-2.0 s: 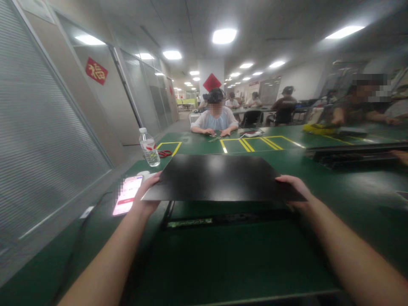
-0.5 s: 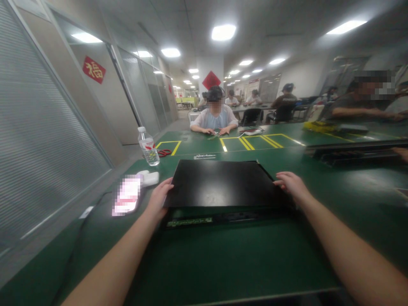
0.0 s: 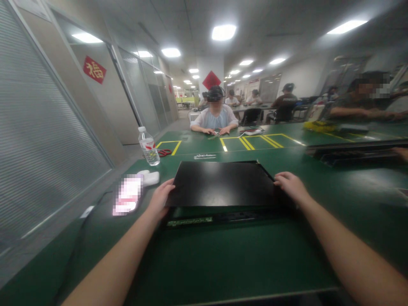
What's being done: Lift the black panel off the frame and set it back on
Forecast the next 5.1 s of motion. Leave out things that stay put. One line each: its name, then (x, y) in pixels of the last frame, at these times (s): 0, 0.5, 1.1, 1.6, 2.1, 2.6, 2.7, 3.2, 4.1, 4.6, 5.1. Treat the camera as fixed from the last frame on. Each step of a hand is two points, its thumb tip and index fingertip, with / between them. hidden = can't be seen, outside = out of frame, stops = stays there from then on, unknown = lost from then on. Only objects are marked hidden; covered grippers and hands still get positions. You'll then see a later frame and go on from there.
left hand: (176, 187)/(178, 180) (178, 188)/(178, 181) (180, 185)/(174, 180) (179, 186)/(177, 182) (178, 184)/(177, 180) (179, 187)/(178, 184) (179, 188)/(178, 185) (178, 192)/(178, 189) (179, 194)/(179, 192) (177, 193)/(174, 190) (171, 193)/(173, 193)
right hand: (275, 178)/(274, 178) (274, 181)/(273, 182) (274, 182)/(274, 184) (275, 182)/(274, 184) (277, 183)/(275, 184) (276, 183)/(275, 184) (276, 183)/(275, 184) (276, 182)/(275, 184) (275, 184)/(273, 185) (270, 186)/(269, 185) (276, 183)/(273, 184)

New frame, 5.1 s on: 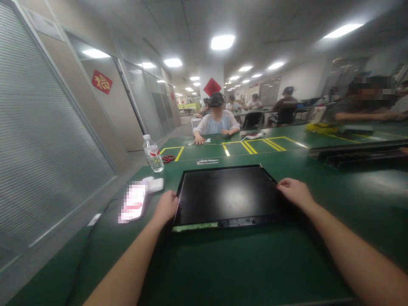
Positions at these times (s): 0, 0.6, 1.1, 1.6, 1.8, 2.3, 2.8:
left hand: (176, 199)/(178, 200) (179, 194)/(176, 190) (183, 191)/(183, 186) unknown

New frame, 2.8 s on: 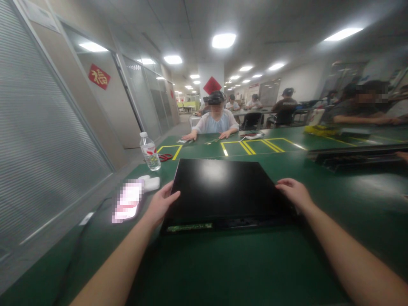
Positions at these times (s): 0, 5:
black flat panel: (224, 185) (281, 166)
left hand: (183, 192)/(181, 180) (175, 198)/(176, 193)
right hand: (278, 187)/(277, 185) (306, 177)/(314, 176)

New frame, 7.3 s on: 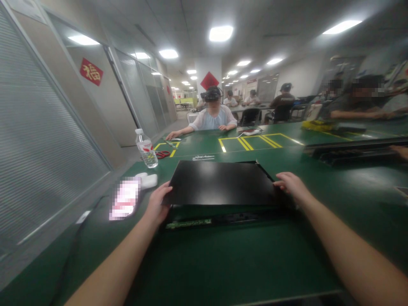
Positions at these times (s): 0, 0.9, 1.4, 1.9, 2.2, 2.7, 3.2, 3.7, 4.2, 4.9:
left hand: (173, 188)/(175, 181) (179, 190)/(179, 181) (180, 191)/(177, 182) (181, 193)/(177, 184) (181, 193)/(176, 184) (178, 187)/(176, 183) (177, 196)/(177, 193) (176, 196)/(177, 193) (176, 197)/(178, 195) (177, 196)/(178, 196)
right hand: (276, 176)/(276, 177) (274, 180)/(274, 181) (269, 182)/(270, 181) (270, 179)/(272, 180) (271, 179)/(272, 180) (273, 179)/(272, 180) (274, 179)/(272, 179) (274, 180)/(271, 178) stops

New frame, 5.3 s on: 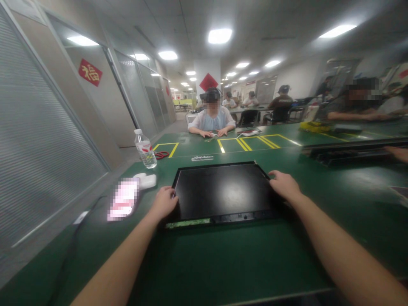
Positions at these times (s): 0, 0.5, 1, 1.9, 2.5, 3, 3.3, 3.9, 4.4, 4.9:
left hand: (176, 197)/(177, 195) (177, 209)/(180, 198) (169, 219)/(180, 206) (172, 200)/(171, 193) (168, 198)/(171, 197) (172, 191)/(171, 190) (172, 190)/(170, 187) (176, 187)/(172, 182) (178, 190)/(177, 188) (179, 189)/(175, 185)
right hand: (273, 182)/(269, 175) (273, 182)/(269, 177) (273, 185)/(270, 179) (273, 186)/(270, 181) (276, 188)/(272, 184) (276, 188)/(272, 183) (277, 188)/(272, 183) (276, 188)/(273, 183) (276, 187)/(272, 183) (274, 187)/(269, 181)

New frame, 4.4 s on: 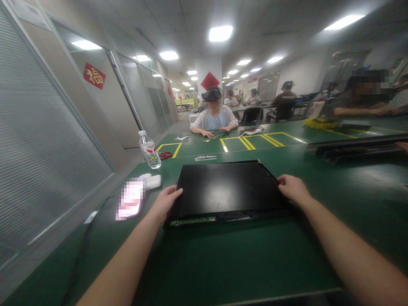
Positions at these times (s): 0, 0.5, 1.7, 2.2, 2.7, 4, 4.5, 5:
black flat panel: (225, 187) (223, 186) (235, 174) (272, 167) (309, 160) (305, 166) (278, 163) (252, 161)
left hand: (182, 190)/(181, 189) (184, 189)/(180, 185) (172, 180)/(178, 181) (183, 196)/(183, 191) (184, 199)/(185, 195) (184, 201)/(186, 197) (183, 197)/(184, 192) (169, 181)/(173, 182)

